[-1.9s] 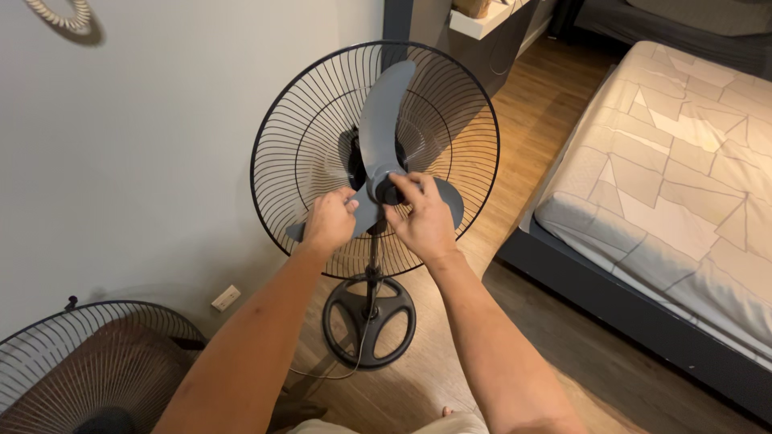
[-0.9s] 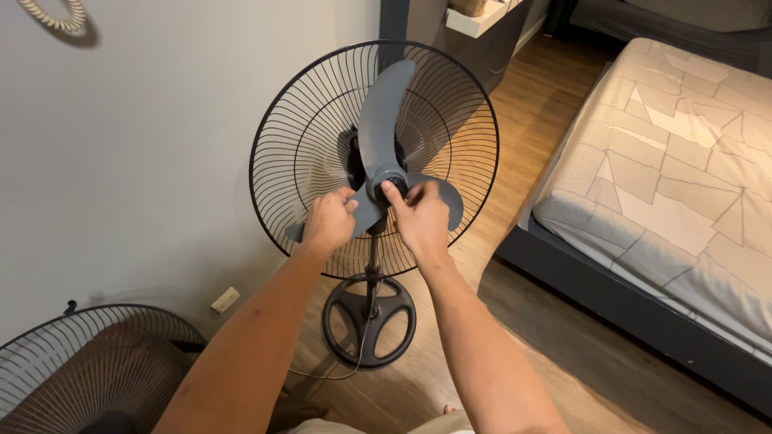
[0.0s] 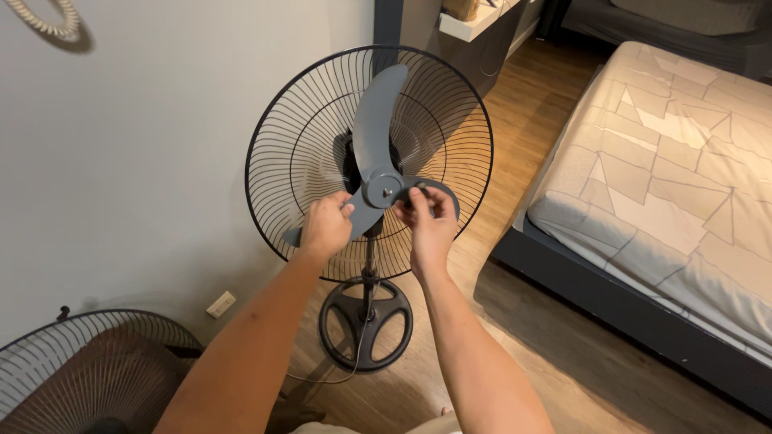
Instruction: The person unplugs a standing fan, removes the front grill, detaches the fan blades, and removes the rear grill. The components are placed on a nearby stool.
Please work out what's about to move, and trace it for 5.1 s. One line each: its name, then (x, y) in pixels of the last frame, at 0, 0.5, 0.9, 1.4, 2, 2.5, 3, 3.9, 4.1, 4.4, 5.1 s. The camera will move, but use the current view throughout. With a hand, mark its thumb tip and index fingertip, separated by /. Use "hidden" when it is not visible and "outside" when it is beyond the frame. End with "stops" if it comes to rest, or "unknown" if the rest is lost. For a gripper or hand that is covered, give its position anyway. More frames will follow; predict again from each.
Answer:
gray three-blade fan propeller: (384, 189) (391, 197) (390, 202) (396, 203) (350, 226) (151, 388) outside (124, 417) (104, 432) outside outside
round black blade cap: (414, 199) (410, 228) (405, 228) (404, 230) (387, 257) (293, 370) outside outside outside outside outside
left hand: (351, 205)/(351, 200) (357, 214)/(357, 211) (356, 219)/(355, 211) (388, 220)/(371, 201) (342, 248)/(318, 244) (154, 377)/(130, 380) outside (132, 415)/(122, 422) (123, 428)/(108, 430) outside outside/(70, 426)
right hand: (418, 191)/(424, 190) (419, 200)/(410, 215) (412, 202)/(405, 213) (417, 205)/(406, 212) (388, 219)/(378, 239) (273, 332)/(274, 332) outside/(121, 411) outside/(74, 403) outside/(71, 410) outside/(83, 408) (93, 430)/(83, 389)

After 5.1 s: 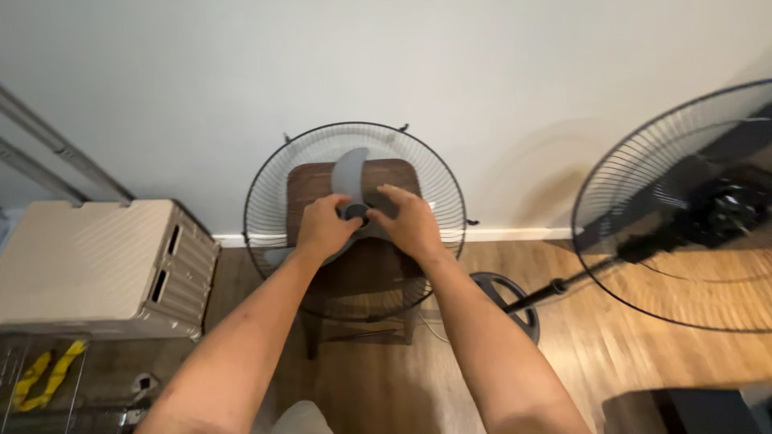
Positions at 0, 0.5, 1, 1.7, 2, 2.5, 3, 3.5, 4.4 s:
round black blade cap: (355, 212) (373, 210) stops
left hand: (360, 221)/(348, 198) (558, 212)/(554, 187) (623, 163)/(616, 114) (598, 143)/(617, 123) (598, 145)/(617, 124) (601, 142)/(618, 124) (602, 142)/(621, 123) (600, 141)/(619, 121) (585, 142)/(602, 124)
right hand: (370, 212)/(382, 185) (640, 233)/(649, 228) (688, 258)/(742, 248) (690, 231)/(729, 203) (694, 237)/(713, 200) (678, 223)/(739, 211) (693, 236)/(722, 205) (692, 226)/(740, 198) (694, 233)/(708, 195)

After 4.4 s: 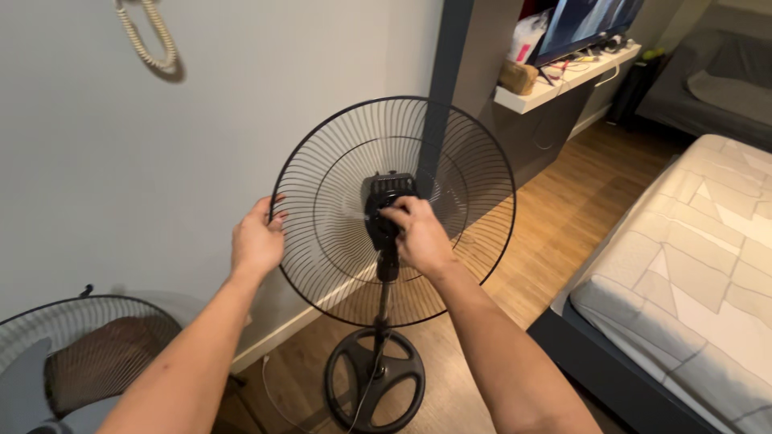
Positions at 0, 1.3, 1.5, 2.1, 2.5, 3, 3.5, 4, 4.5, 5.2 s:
left hand: (277, 218)/(282, 196) (275, 218)/(280, 196) (273, 216)/(278, 195) (271, 219)/(276, 198) (271, 221)/(275, 198) (266, 221)/(271, 200) stops
right hand: (399, 239)/(385, 210) (399, 239)/(378, 214) (385, 241)/(396, 203) (393, 241)/(382, 208) (395, 238)/(382, 206) (388, 239)/(374, 211) (387, 240)/(382, 206) (377, 239)/(388, 201) (385, 238)/(388, 201) (387, 246)/(376, 209)

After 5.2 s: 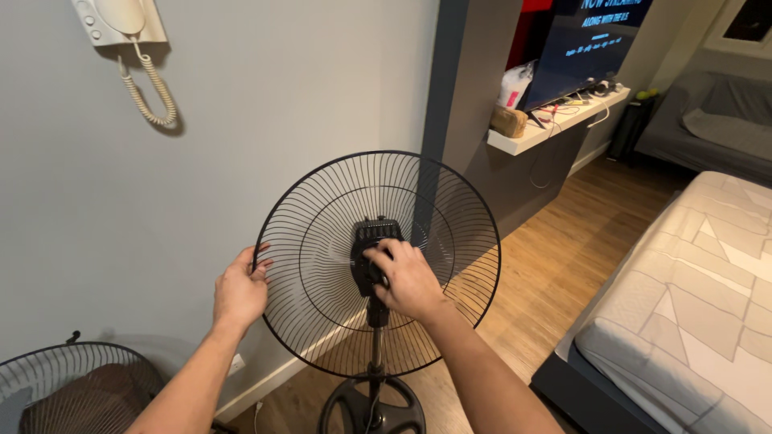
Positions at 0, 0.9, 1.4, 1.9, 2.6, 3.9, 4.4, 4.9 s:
black plastic ring lock nut: (378, 263) (381, 261) (380, 260) (379, 259) (382, 260) (390, 267) (395, 276) (414, 284)
right hand: (383, 290)/(371, 254) (383, 291)/(380, 250) (381, 288)/(379, 248) (388, 289)/(375, 252) (385, 281)/(375, 253) (375, 280)/(401, 256) (383, 285)/(394, 267) (407, 295)/(415, 270)

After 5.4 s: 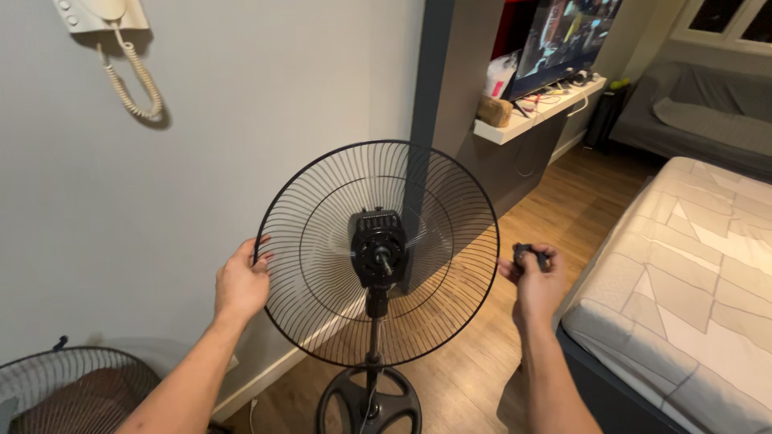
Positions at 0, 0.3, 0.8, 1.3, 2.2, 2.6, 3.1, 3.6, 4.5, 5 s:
black wire rear grill with open hub: (378, 253) (376, 256) (380, 251) (378, 253) (283, 301) (53, 421) outside outside outside outside
black plastic ring lock nut: (530, 257) (527, 264) (513, 257) (499, 256) (422, 251) (246, 298) (137, 368) (156, 364) (58, 421) outside
left hand: (260, 263)/(266, 240) (262, 263)/(267, 242) (263, 258)/(268, 248) (257, 258)/(263, 248) (111, 334)/(115, 322) outside outside outside outside outside
right hand: (527, 254)/(536, 243) (533, 254)/(531, 245) (504, 245)/(498, 245) (502, 241)/(497, 239) (415, 229)/(415, 228) (262, 273)/(267, 272) (168, 346)/(167, 342) (188, 346)/(186, 344) (96, 399)/(100, 400) outside

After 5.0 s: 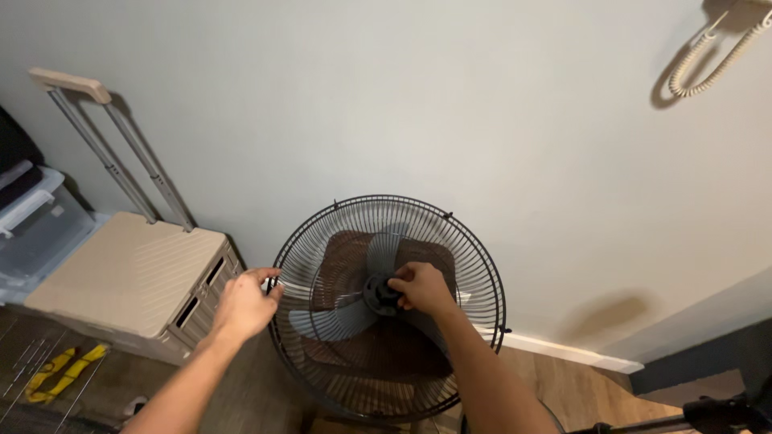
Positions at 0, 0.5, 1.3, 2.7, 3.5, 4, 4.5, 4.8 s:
black plastic ring lock nut: (388, 291) (389, 295) hidden (353, 280) stops
left hand: (280, 289)/(275, 272) (286, 285)/(280, 270) (435, 303)/(431, 283) outside/(609, 405) outside/(611, 424) (475, 361)/(480, 356) (307, 277)/(308, 273) (265, 266)/(259, 257)
right hand: (391, 284)/(398, 279) (392, 282)/(397, 276) (512, 311)/(513, 301) outside outside (594, 422)/(601, 397) (446, 307)/(449, 296) (401, 284)/(406, 274)

